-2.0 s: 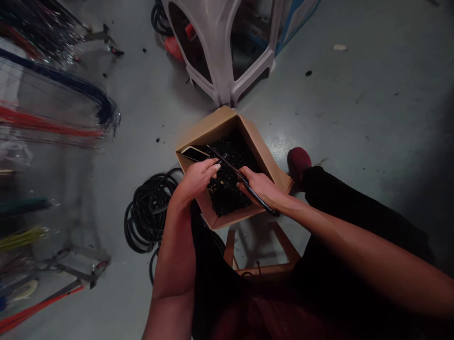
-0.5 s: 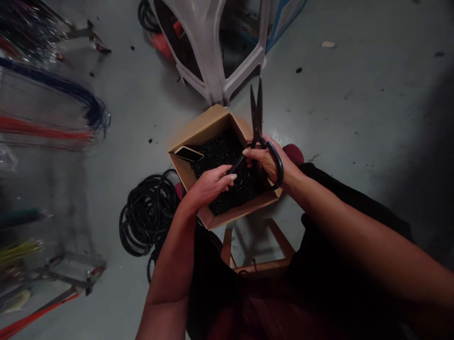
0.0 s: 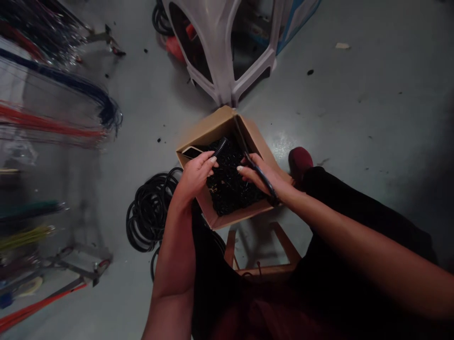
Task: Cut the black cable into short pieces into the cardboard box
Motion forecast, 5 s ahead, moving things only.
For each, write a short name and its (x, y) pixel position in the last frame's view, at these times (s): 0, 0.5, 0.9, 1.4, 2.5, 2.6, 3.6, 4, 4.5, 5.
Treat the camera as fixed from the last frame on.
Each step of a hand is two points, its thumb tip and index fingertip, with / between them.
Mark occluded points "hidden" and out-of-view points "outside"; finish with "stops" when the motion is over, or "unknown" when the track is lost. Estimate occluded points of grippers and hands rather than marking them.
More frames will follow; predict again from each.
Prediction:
large black scissors: (252, 162) (241, 170) (240, 171) (240, 171) (239, 177) (239, 177) (243, 172) (239, 174) stops
long black cable: (218, 150) (215, 153) (214, 155) (215, 157) (217, 166) (217, 166) (212, 155) (212, 154) (215, 155) (215, 156)
left hand: (215, 158)/(220, 154) (212, 159)/(217, 154) (211, 161)/(217, 157) (214, 162)/(219, 164) (215, 169)/(212, 182) (215, 169)/(212, 182) (211, 162)/(214, 162) (213, 159)/(217, 158) (215, 161)/(218, 156) (217, 162)/(221, 159)
right hand: (239, 168)/(242, 163) (232, 181)/(235, 172) (232, 183)/(234, 173) (233, 182)/(235, 175) (241, 186)/(239, 183) (241, 187)/(239, 184) (236, 181)/(237, 178) (235, 185)/(235, 181) (235, 186)/(235, 179) (235, 185)/(234, 177)

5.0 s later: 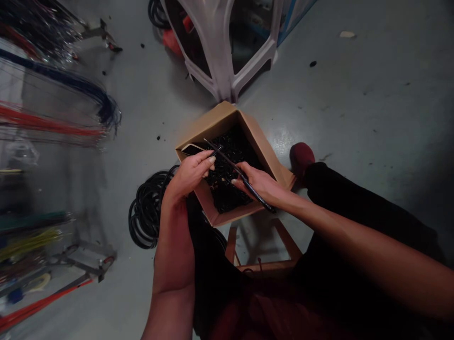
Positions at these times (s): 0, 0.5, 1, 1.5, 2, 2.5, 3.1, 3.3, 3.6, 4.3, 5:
large black scissors: (238, 172) (241, 170) (242, 172) (241, 177) (241, 181) (250, 168) (260, 149) (271, 141) (266, 144) (245, 165) (242, 167)
long black cable: (214, 153) (220, 157) (221, 158) (221, 164) (219, 168) (229, 163) (246, 166) (246, 166) (243, 163) (213, 145) (217, 150)
left hand: (216, 159)/(220, 156) (222, 161)/(224, 168) (221, 161)/(225, 160) (221, 166)/(218, 177) (218, 170)/(215, 179) (229, 168)/(231, 168) (251, 177)/(249, 155) (248, 174)/(250, 167) (243, 170)/(247, 164) (211, 153)/(216, 145) (215, 158)/(220, 152)
right hand: (235, 182)/(234, 174) (236, 180)/(238, 171) (240, 180)/(240, 176) (241, 183)/(240, 180) (243, 187)/(241, 184) (243, 173)/(245, 172) (248, 163)/(250, 153) (253, 154)/(257, 144) (250, 155)/(255, 146) (235, 173)/(236, 165) (234, 180)/(235, 165)

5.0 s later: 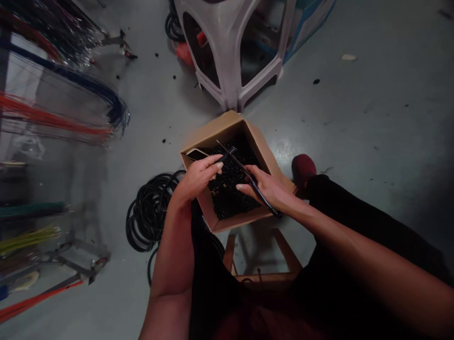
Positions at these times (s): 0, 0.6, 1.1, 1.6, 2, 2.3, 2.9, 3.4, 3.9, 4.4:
large black scissors: (247, 174) (248, 175) (249, 176) (249, 174) (248, 174) (248, 174) (249, 175) (250, 176) (250, 178) (246, 187)
long black cable: (224, 157) (226, 160) (228, 161) (227, 160) (226, 159) (223, 160) (223, 161) (223, 161) (223, 163) (225, 175)
left hand: (222, 164)/(227, 158) (224, 167)/(229, 162) (230, 164)/(231, 174) (231, 163)/(231, 172) (229, 162)/(228, 172) (227, 162)/(229, 164) (228, 162)/(228, 157) (227, 162)/(227, 157) (227, 166)/(227, 165) (225, 176)/(222, 185)
right hand: (239, 187)/(240, 172) (238, 187)/(240, 172) (243, 183)/(244, 177) (246, 182)/(246, 176) (245, 182)/(247, 176) (242, 183)/(245, 175) (244, 181)/(249, 179) (243, 183)/(248, 180) (246, 184)/(250, 182) (242, 194)/(247, 193)

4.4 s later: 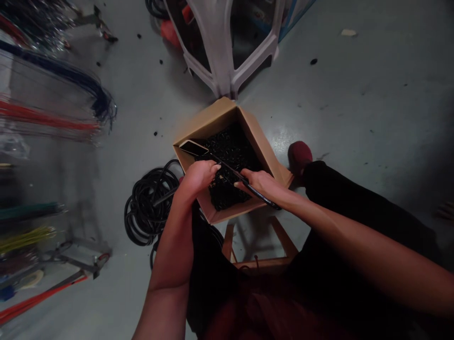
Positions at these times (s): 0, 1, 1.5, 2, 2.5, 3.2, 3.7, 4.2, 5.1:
large black scissors: (240, 177) (257, 142) (267, 135) (245, 155) (240, 166) stops
long black cable: (219, 165) (240, 163) (238, 158) (210, 141) (209, 142) (212, 148) (213, 147) (212, 148) (216, 154)
left hand: (218, 166)/(216, 176) (243, 169)/(237, 145) (239, 166)/(240, 158) (206, 149)/(210, 143) (205, 149)/(210, 144) (209, 153)/(215, 149) (209, 153)/(215, 150) (210, 153)/(216, 150) (213, 160)/(220, 160)
right hand: (237, 184)/(242, 183) (244, 156)/(247, 146) (250, 145)/(255, 136) (234, 164)/(237, 162) (229, 174)/(231, 170) (227, 178)/(230, 173) (228, 175)/(230, 173) (227, 177)/(228, 174) (227, 180)/(230, 172)

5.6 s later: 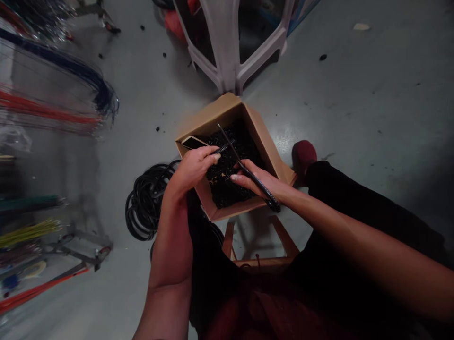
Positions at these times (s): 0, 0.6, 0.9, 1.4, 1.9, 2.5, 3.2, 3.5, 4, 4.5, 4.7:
large black scissors: (243, 166) (243, 167) (242, 169) (242, 171) (241, 176) (240, 180) (257, 152) (268, 142) (256, 155) (242, 170) (240, 169)
long black cable: (221, 150) (222, 153) (221, 155) (220, 159) (219, 164) (215, 166) (237, 170) (242, 164) (221, 142) (217, 142) (218, 145)
left hand: (218, 156)/(225, 157) (220, 158)/(227, 158) (220, 161)/(225, 164) (219, 164)/(222, 168) (217, 169)/(217, 175) (213, 171)/(214, 174) (235, 176)/(240, 168) (240, 174)/(242, 163) (215, 150)/(219, 146) stops
right hand: (230, 178)/(234, 168) (236, 176)/(237, 173) (238, 180)/(239, 177) (239, 182)/(241, 179) (240, 185)/(240, 183) (238, 188)/(239, 188) (242, 162)/(247, 155) (250, 154)/(257, 145) (244, 159)/(247, 158) (231, 179)/(235, 173) (231, 181)/(234, 174)

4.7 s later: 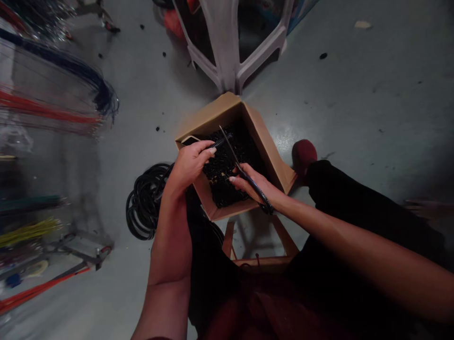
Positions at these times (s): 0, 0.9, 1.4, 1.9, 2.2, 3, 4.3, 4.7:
large black scissors: (240, 168) (243, 168) (245, 168) (243, 168) (242, 170) (245, 172) (257, 157) (243, 169)
long black cable: (217, 144) (224, 149) (224, 152) (223, 152) (222, 156) (222, 161) hidden (217, 146)
left hand: (214, 149)/(218, 146) (220, 155)/(226, 157) (221, 156)/(225, 160) (220, 158)/(223, 164) (219, 161)/(219, 169) (220, 166)/(222, 168) unknown
right hand: (231, 180)/(233, 173) (231, 176)/(234, 172) (235, 174)/(239, 175) (237, 177)/(240, 176) (237, 179)/(240, 179) (238, 178)/(241, 180) (243, 161)/(247, 160) (232, 177)/(236, 175)

